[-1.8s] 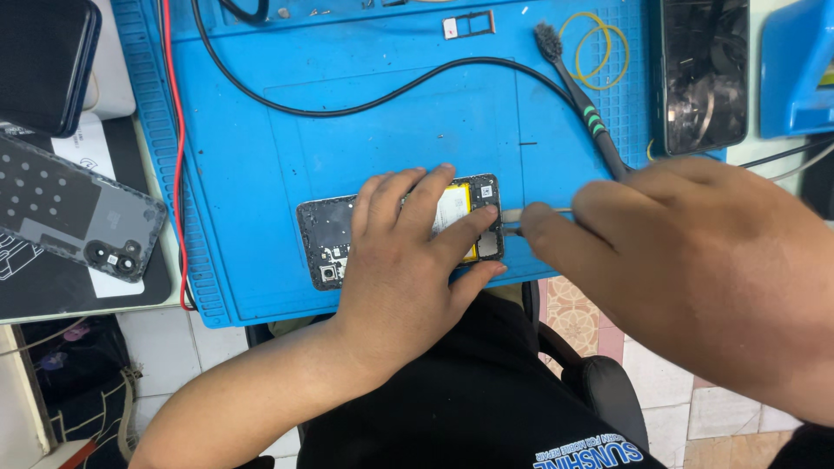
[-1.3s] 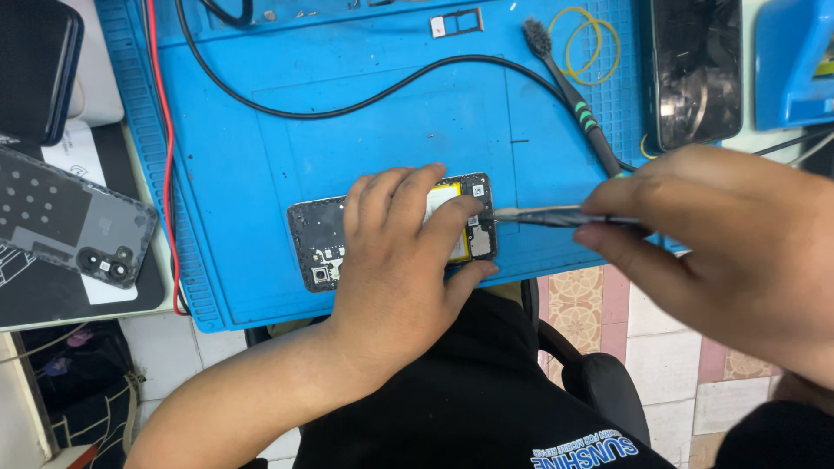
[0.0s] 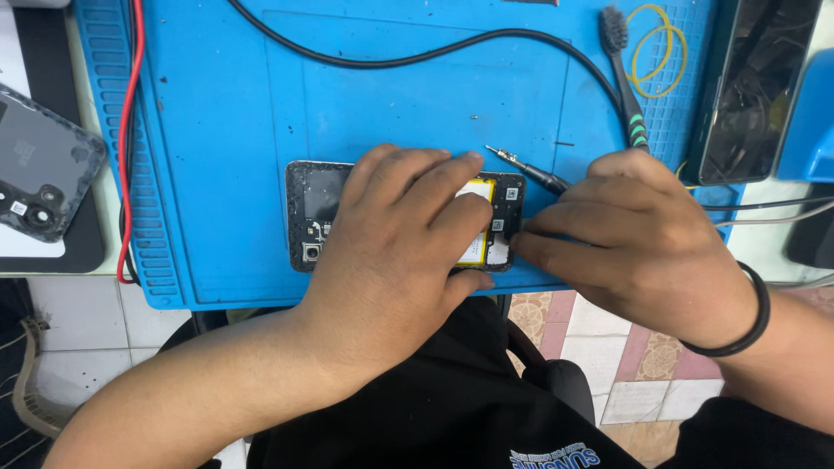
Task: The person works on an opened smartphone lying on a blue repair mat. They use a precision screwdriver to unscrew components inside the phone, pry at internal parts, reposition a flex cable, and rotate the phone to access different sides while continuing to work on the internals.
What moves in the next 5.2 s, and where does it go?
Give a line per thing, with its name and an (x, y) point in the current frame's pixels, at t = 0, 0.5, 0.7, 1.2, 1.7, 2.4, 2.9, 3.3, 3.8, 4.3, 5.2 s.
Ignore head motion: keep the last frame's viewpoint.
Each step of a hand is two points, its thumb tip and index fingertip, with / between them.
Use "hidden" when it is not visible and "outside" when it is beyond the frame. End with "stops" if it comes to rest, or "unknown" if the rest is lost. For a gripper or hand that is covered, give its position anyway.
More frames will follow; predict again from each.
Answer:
silver precision screwdriver: (542, 177) (542, 177) (542, 177) (542, 177) (542, 177) (542, 177) (557, 187) (572, 199) (573, 252) (569, 254) (598, 287)
left hand: (482, 291)/(478, 219) (483, 292)/(476, 222) (487, 291)/(474, 223) (488, 292)/(476, 223) (491, 291)/(477, 221) (490, 284)/(480, 214) (488, 293)/(488, 191) (482, 234)/(476, 185) (506, 276)/(518, 233) (503, 277)/(514, 236) (510, 307)/(525, 286)
right hand: (543, 256)/(519, 248) (511, 247)/(506, 243) (518, 243)/(511, 243) (526, 251)/(520, 242) (538, 235)/(531, 199) (515, 253)/(511, 222) (574, 209)/(576, 183) (591, 215)/(604, 188) (591, 261)/(619, 244) (591, 265)/(615, 247) (614, 301)/(622, 264)

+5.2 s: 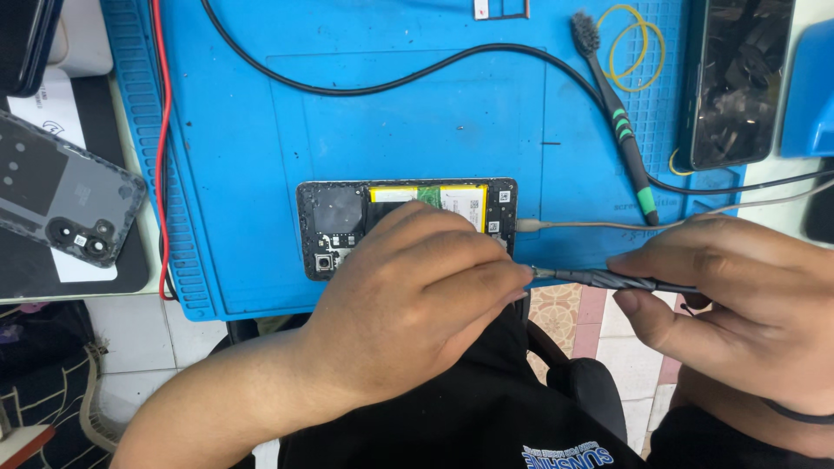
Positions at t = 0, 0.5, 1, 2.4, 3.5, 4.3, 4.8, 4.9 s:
silver precision screwdriver: (605, 279) (604, 276) (603, 279) (573, 289) (578, 180) (422, 225) (479, 209) (485, 207)
opened smartphone with exposed battery: (407, 227) (407, 227) (407, 227) (407, 227) (408, 228) (444, 218) stops
left hand: (511, 302)/(521, 280) (506, 288)/(509, 262) (502, 278)/(508, 252) (489, 286)/(489, 272) (384, 289)/(293, 148) (393, 282)/(375, 211) stops
right hand: (622, 292)/(626, 255) (616, 292)/(632, 258) (613, 297)/(626, 256) (618, 287)/(611, 271) (627, 190)/(611, 166) (492, 227)/(475, 208) (490, 266)/(454, 237) (488, 267)/(457, 236)

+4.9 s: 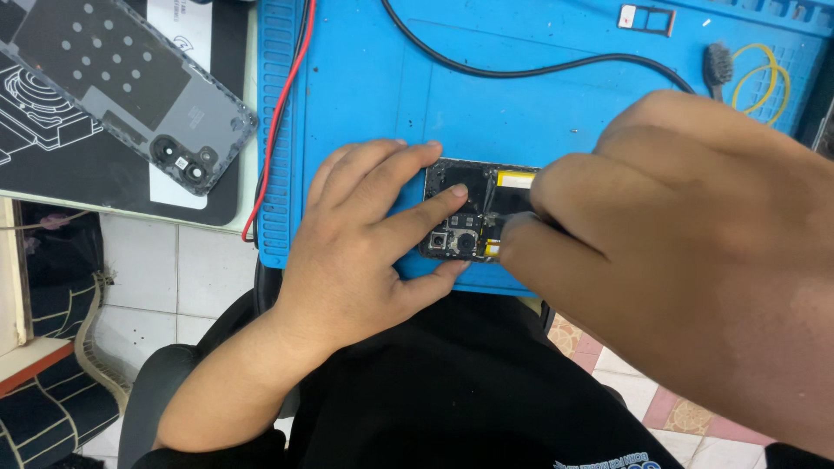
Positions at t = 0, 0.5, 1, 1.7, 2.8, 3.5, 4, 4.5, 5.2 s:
silver precision screwdriver: (590, 213) (626, 210) (728, 274) (719, 197) (678, 153) stops
opened smartphone with exposed battery: (521, 215) (529, 216) (529, 216) (529, 216) (481, 217) (494, 223) (510, 220) stops
left hand: (459, 268)/(458, 199) (488, 249)/(489, 211) (535, 150)/(553, 121) unknown
right hand: (572, 273)/(549, 236) (673, 225)/(680, 182) (772, 294)/(775, 285) (733, 255)/(753, 237) outside outside (600, 276)/(619, 263) (600, 247)/(613, 242) (625, 266)/(641, 255)

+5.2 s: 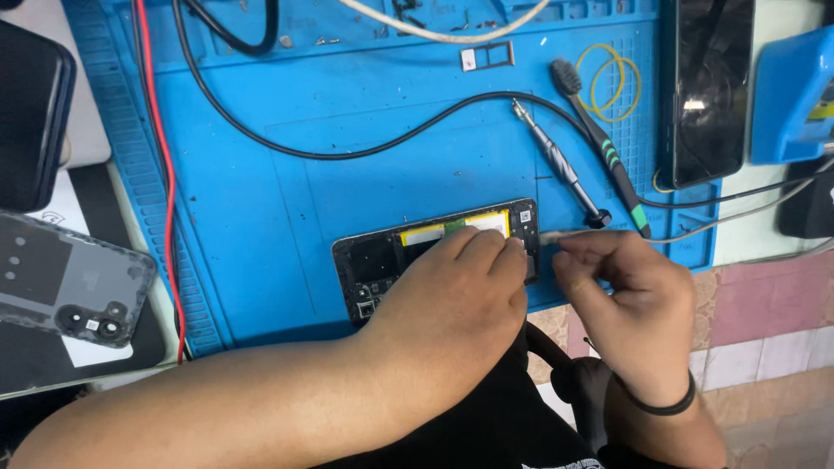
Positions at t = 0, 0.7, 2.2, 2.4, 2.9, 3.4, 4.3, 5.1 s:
silver precision screwdriver: (560, 162) (560, 162) (560, 162) (560, 162) (560, 162) (561, 162) (647, 257) (614, 276)
opened smartphone with exposed battery: (437, 263) (429, 262) (435, 262) (441, 261) (440, 256) (441, 256) (431, 250) (430, 246)
left hand: (485, 325)/(488, 298) (488, 320)/(499, 280) (484, 327)/(490, 288) (486, 324)/(492, 288) (492, 325)/(492, 296) (494, 318)/(496, 292) (500, 225)/(498, 165) (514, 231)/(496, 156)
right hand: (561, 256)/(572, 243) (534, 276)/(546, 257) (555, 265)/(569, 252) (551, 257)/(568, 249) (549, 251)/(561, 232) (597, 202)/(614, 182) (720, 273)/(715, 251) (653, 309)/(638, 259)

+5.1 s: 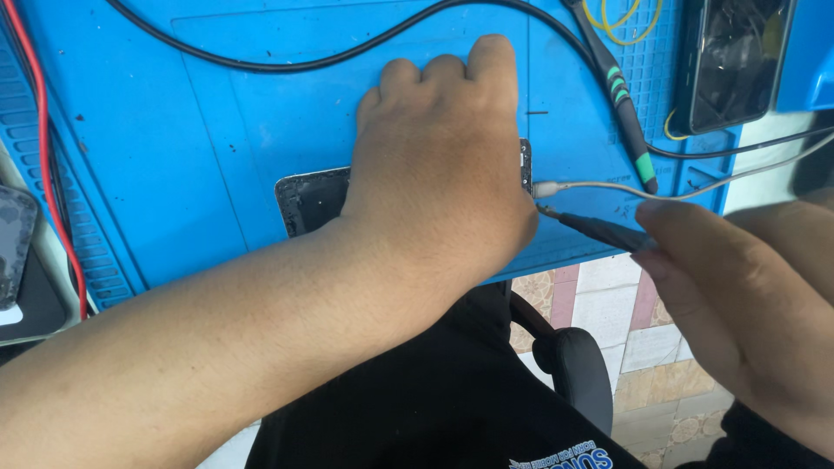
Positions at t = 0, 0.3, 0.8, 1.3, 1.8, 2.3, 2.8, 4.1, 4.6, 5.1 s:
silver precision screwdriver: (612, 234) (618, 226) (617, 230) (613, 235) (617, 232) (615, 234) (637, 232) (548, 99) (541, 99) (541, 99)
opened smartphone with exposed battery: (407, 205) (407, 205) (404, 204) (401, 205) (400, 205) (398, 204) (397, 211) (402, 224) stops
left hand: (500, 186)/(482, 93) (499, 183)/(485, 93) (490, 174)/(484, 92) (487, 177)/(479, 83) (495, 184)/(480, 88) (490, 185)/(478, 89) (495, 225)/(510, 182) (462, 259)/(501, 146) (469, 243)/(510, 158) (473, 214)/(521, 158)
right hand: (650, 275)/(640, 217) (655, 263)/(657, 214) (659, 268)/(663, 228) (654, 277)/(651, 239) (655, 275)/(659, 244) (646, 272)/(659, 242) (660, 282)/(666, 250) (563, 160)/(578, 139) (526, 209)/(573, 172) (521, 203)/(539, 163)

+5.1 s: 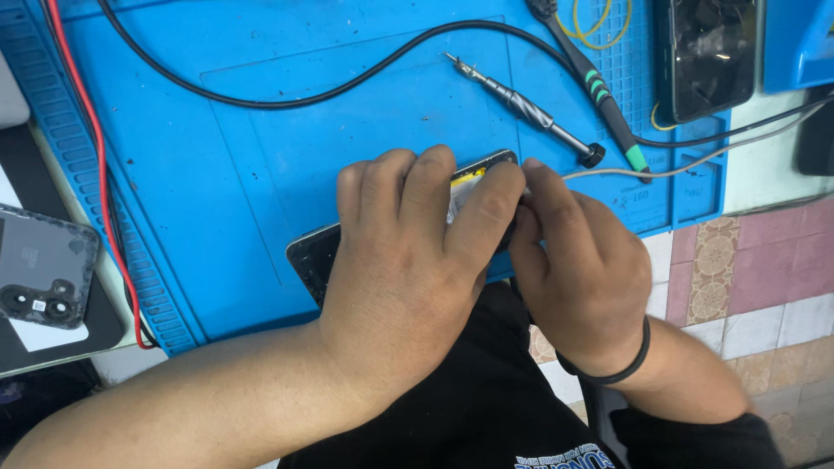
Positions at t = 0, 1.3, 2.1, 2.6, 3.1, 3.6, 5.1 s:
silver precision screwdriver: (525, 111) (525, 111) (525, 111) (532, 84) (647, 175) (607, 214) (605, 217)
opened smartphone with exposed battery: (407, 232) (406, 238) (410, 225) (421, 221) stops
left hand: (476, 217)/(511, 160) (398, 315)/(362, 175) (386, 301)/(322, 160) (385, 293)/(330, 172) (501, 316)/(502, 242) (500, 284)/(508, 203) (502, 295)/(507, 206)

